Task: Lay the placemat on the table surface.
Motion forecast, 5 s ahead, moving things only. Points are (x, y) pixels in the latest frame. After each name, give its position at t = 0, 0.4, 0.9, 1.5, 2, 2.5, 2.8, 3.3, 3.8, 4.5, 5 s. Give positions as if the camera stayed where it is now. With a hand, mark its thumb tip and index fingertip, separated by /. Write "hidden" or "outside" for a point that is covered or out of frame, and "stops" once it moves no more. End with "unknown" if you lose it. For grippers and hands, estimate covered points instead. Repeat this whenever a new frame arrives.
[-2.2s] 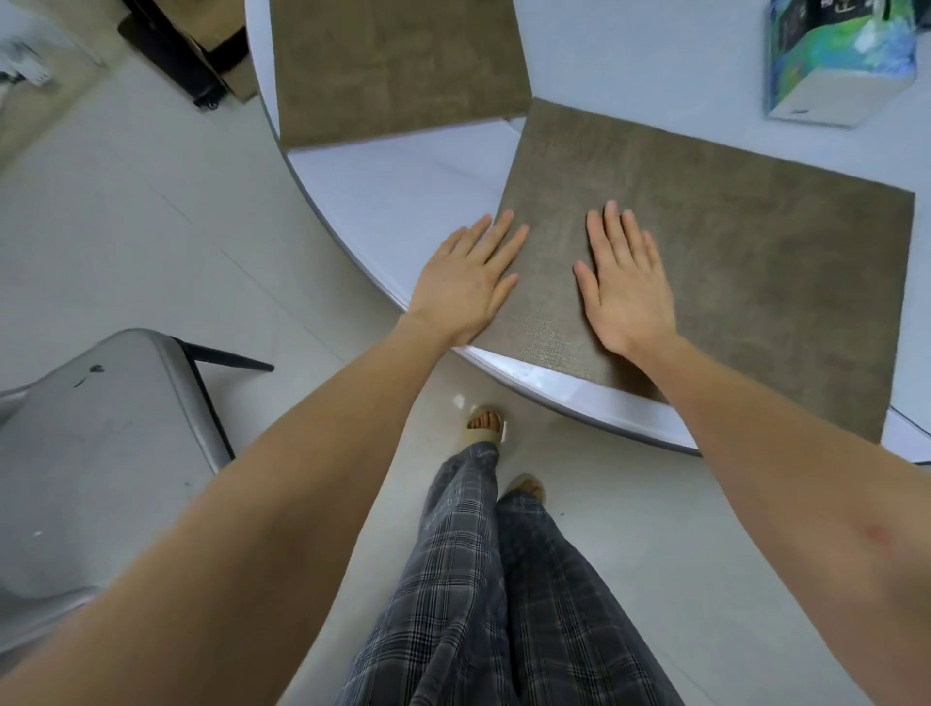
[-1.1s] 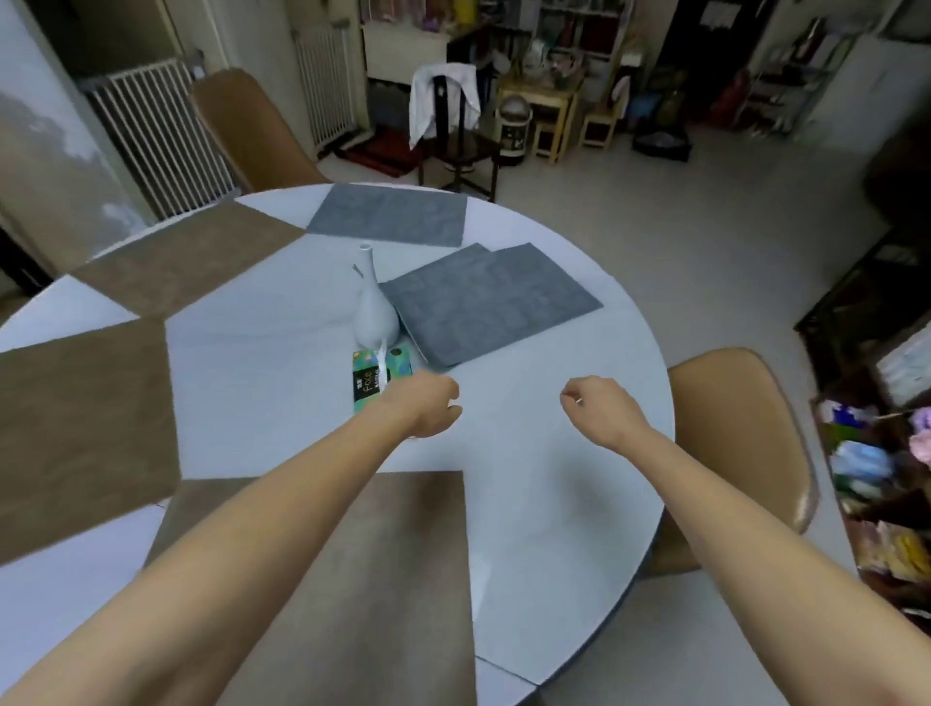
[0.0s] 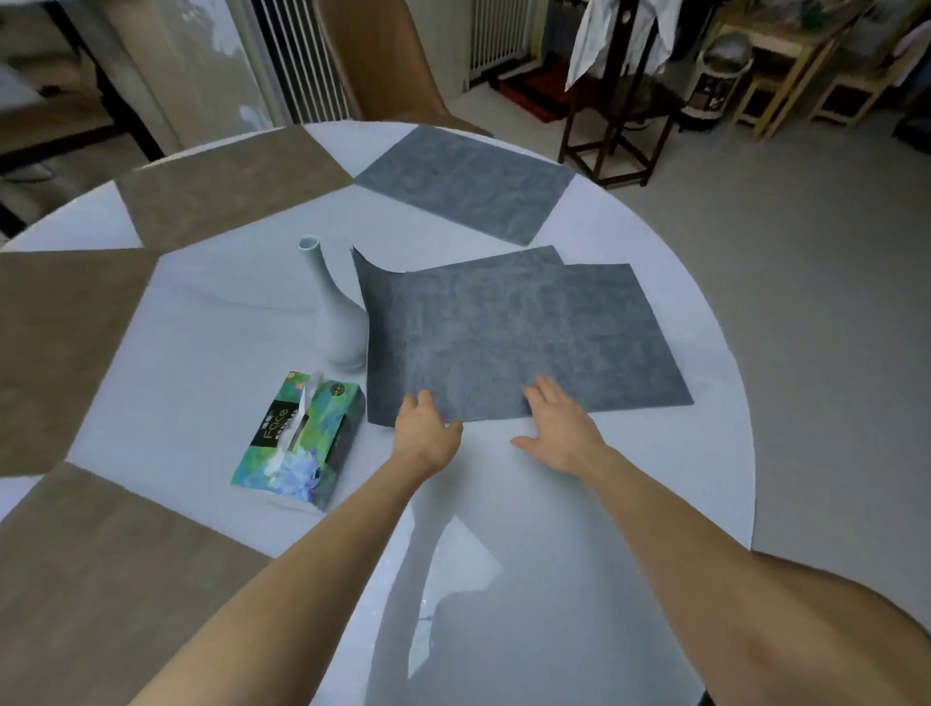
gray placemat: (524, 342) (524, 340) (546, 417) (516, 569) (532, 585) (541, 570) (538, 582) (538, 565) (535, 569) (567, 562) (567, 561)
left hand: (455, 420)/(428, 396) (454, 401)/(418, 392) (446, 433)/(452, 409) (336, 698)/(331, 609) outside/(371, 680) outside outside outside outside outside outside
right hand: (511, 435)/(527, 380) (487, 421)/(491, 379) (547, 494)/(520, 464) (649, 665)/(588, 584) (657, 623)/(595, 574) (684, 598)/(613, 569) (675, 583)/(613, 560) (667, 565)/(614, 537) (664, 590)/(637, 583) (702, 592)/(673, 588) (714, 608)/(679, 597)

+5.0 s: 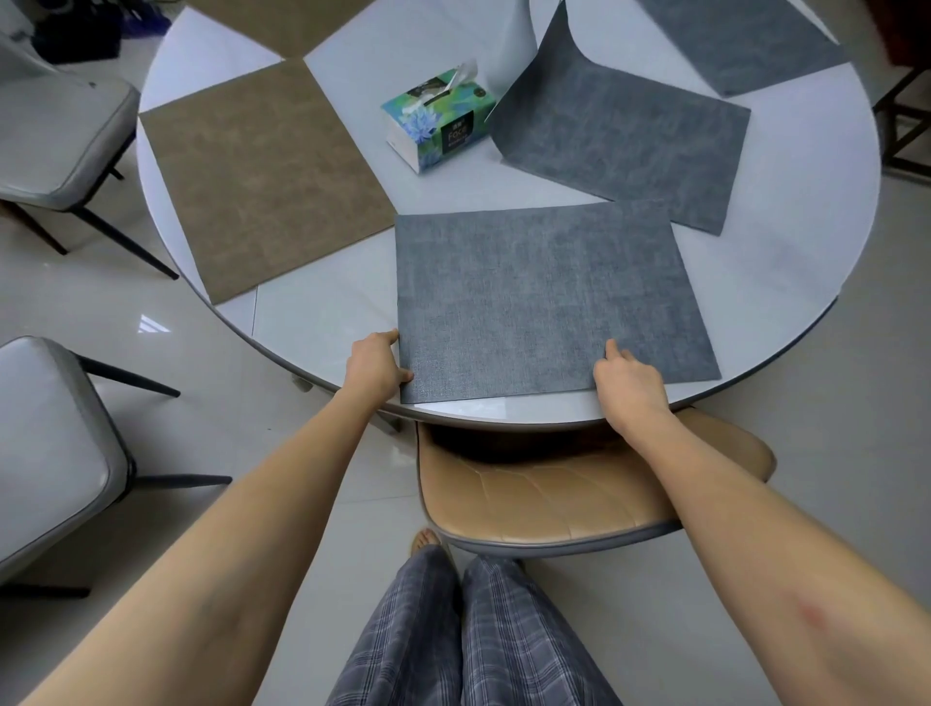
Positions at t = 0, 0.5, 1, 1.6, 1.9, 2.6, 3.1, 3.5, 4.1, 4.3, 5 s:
left hand: (409, 375)/(400, 330) (408, 376)/(401, 332) (409, 376)/(402, 334) (468, 341)/(451, 304) (492, 348)/(452, 314) (574, 234)/(558, 206) (546, 235)/(525, 208) (445, 242)/(420, 219) (460, 350)/(434, 312) (461, 349)/(434, 309) (658, 256)/(615, 210)
right hand: (627, 389)/(609, 376) (627, 393)/(608, 376) (627, 393)/(608, 374) (484, 327)/(492, 289) (565, 323)/(580, 290) (584, 230)/(590, 194) (629, 227)/(666, 204) (491, 299)/(492, 260) (498, 308)/(500, 271) (530, 327)/(527, 289) (653, 187)/(659, 174)

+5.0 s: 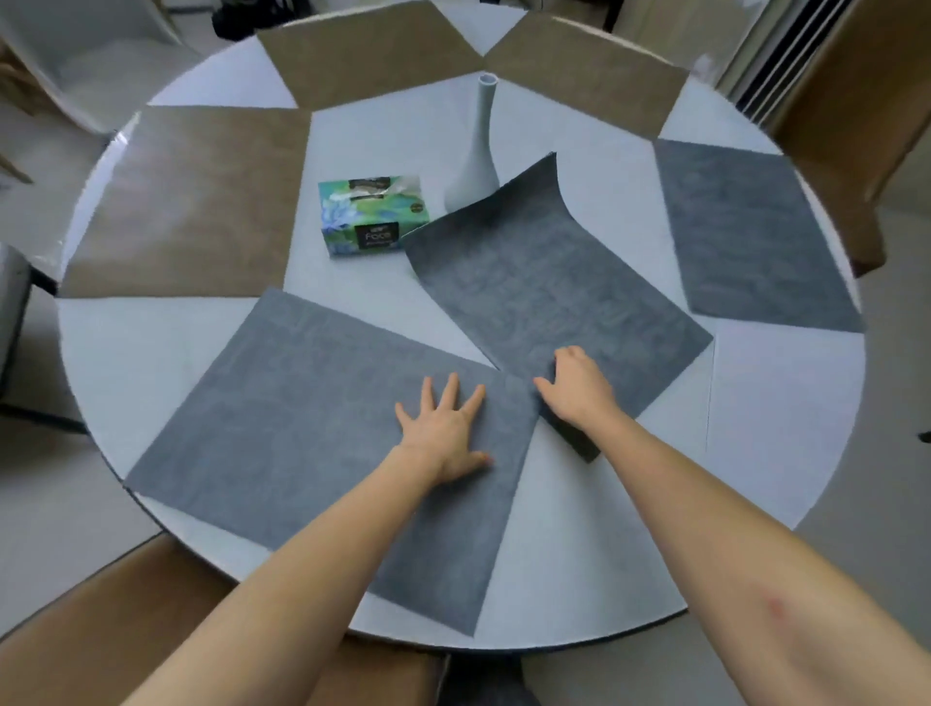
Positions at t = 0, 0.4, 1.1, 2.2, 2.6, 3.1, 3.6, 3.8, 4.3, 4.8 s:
gray placemat: (553, 298) (554, 296) (608, 300) (705, 239) (700, 368) (666, 410) (677, 434) (682, 440) (687, 440) (690, 441)
left hand: (489, 457)/(478, 383) (494, 487)/(484, 395) (514, 469)/(485, 393) (653, 340)/(633, 296) (634, 461)/(600, 409) (576, 548)/(546, 516) (587, 565)/(572, 550) (588, 572)/(577, 559) (589, 570)/(582, 542) (593, 570)/(583, 541)
right hand: (538, 376)/(559, 363) (476, 350)/(520, 306) (627, 371)/(593, 316) (855, 225)/(827, 232) (794, 401)/(733, 380) (754, 466)/(723, 452) (777, 508)/(742, 492) (786, 517)/(749, 499) stops

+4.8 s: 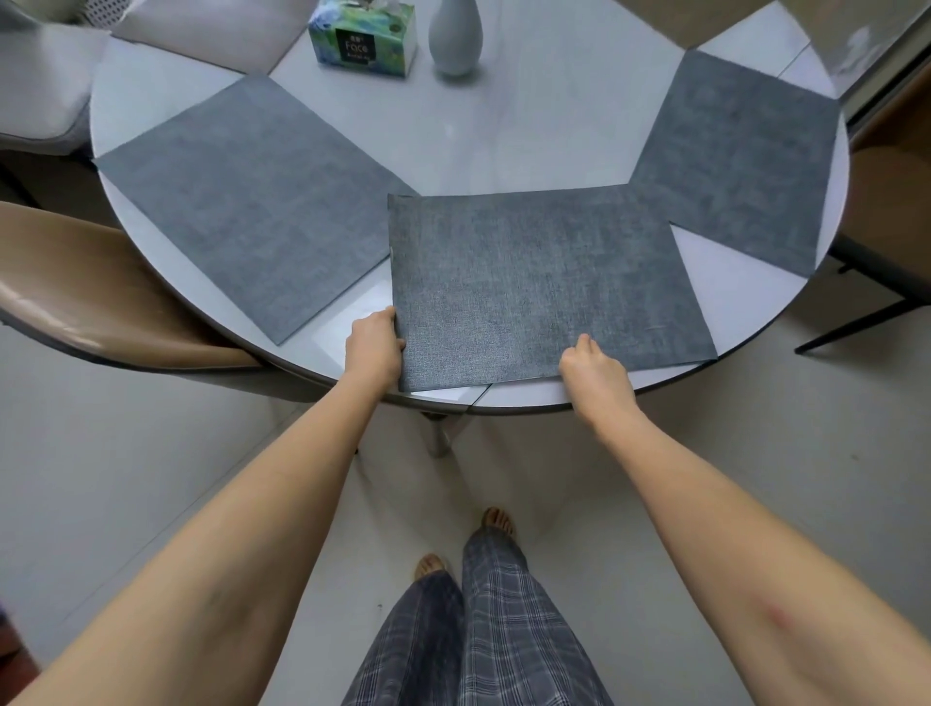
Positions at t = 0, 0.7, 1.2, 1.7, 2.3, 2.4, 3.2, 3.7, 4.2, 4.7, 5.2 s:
left hand: (392, 335)/(401, 321) (391, 337)/(400, 323) (488, 331)/(474, 288) (525, 321)/(478, 292) (593, 254)/(571, 194) (592, 251)/(573, 191) (475, 233)/(464, 201) (439, 243)/(428, 204) (466, 305)/(444, 269) (418, 277)/(388, 237) (401, 185)/(360, 164)
right hand: (600, 383)/(580, 360) (598, 375)/(580, 352) (511, 324)/(521, 284) (663, 327)/(703, 307) (668, 278)/(696, 250) (671, 245)/(694, 218) (484, 266)/(494, 240) (479, 266)/(493, 232) (482, 266)/(495, 230) (483, 240)/(490, 225) (459, 231)/(473, 198)

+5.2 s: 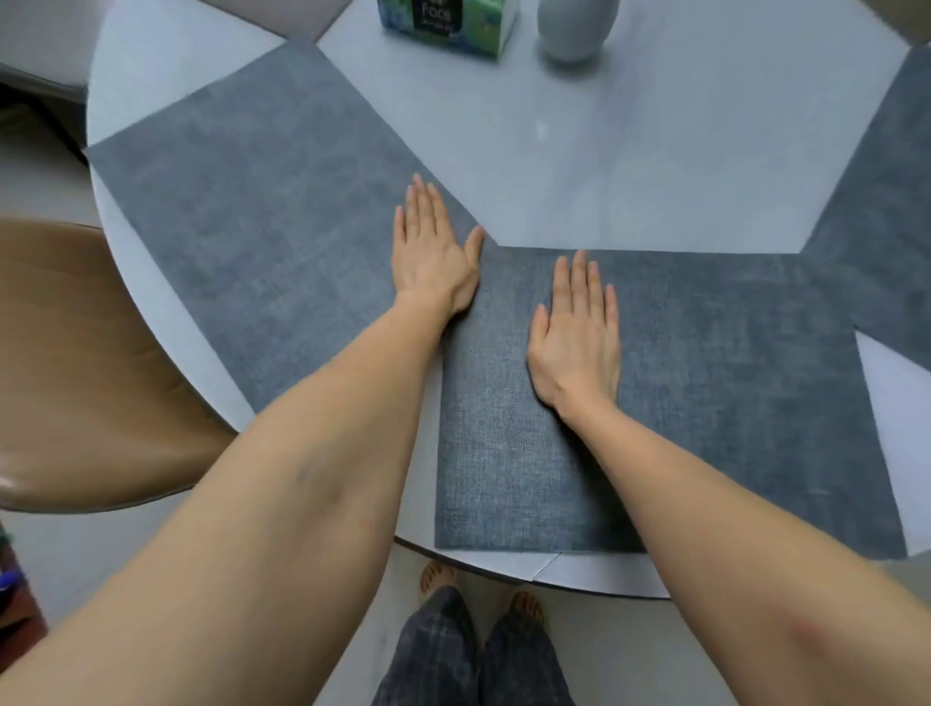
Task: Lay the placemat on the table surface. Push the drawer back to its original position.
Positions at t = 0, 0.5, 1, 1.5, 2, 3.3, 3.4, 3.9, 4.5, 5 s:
left hand: (472, 228)/(420, 189) (494, 233)/(448, 183) (481, 218)/(439, 174) (414, 387)/(389, 384) outside unknown
right hand: (544, 306)/(571, 258) (543, 306)/(570, 260) (543, 307)/(569, 261) (540, 333)/(548, 309) outside unknown

